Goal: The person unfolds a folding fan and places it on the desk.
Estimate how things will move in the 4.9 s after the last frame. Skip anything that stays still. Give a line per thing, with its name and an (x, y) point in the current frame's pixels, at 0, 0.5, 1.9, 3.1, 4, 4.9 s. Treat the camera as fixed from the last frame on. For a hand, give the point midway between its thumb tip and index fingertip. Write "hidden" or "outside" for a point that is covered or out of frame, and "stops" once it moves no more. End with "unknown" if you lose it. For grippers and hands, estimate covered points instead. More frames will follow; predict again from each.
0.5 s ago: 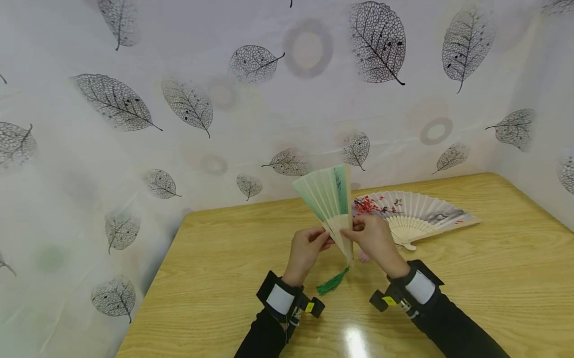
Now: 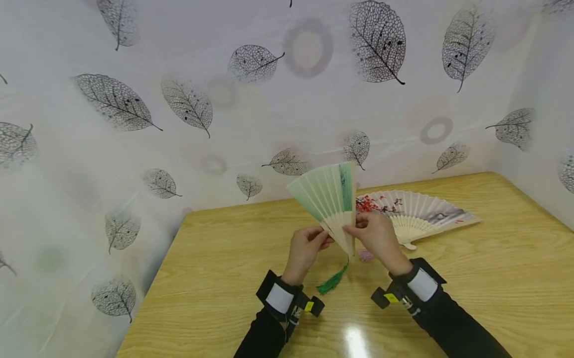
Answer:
green folding fan with tassel: (334, 205) (334, 203) (334, 199) (334, 196) (335, 192) (333, 190)
left hand: (329, 232) (329, 230) (327, 228) (321, 225) (317, 223) (314, 221)
right hand: (347, 226) (348, 224) (353, 220) (351, 219) (354, 215) (353, 212)

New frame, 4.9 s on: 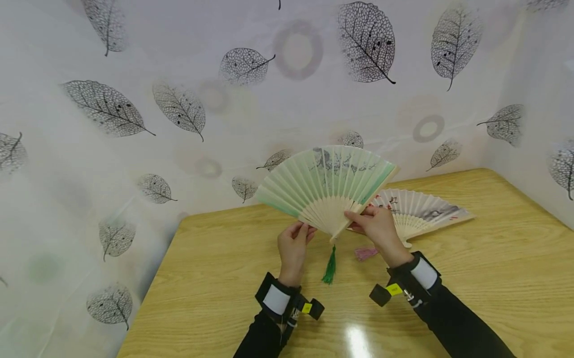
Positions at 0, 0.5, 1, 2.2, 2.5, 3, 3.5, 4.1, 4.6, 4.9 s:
right hand: (348, 211) (348, 210) (350, 209) (353, 210) stops

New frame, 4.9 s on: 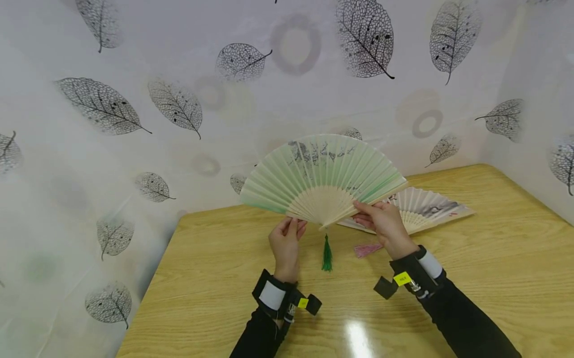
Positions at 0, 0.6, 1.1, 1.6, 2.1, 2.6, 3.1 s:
green folding fan with tassel: (323, 179) (320, 178) (317, 176) (314, 174) (310, 173) (309, 175) (282, 196)
left hand: (297, 215) (294, 216) (291, 215) (287, 213) (285, 213) (282, 215) (258, 230)
right hand: (356, 205) (355, 206) (353, 207) (351, 206) (349, 209) (347, 211) (321, 223)

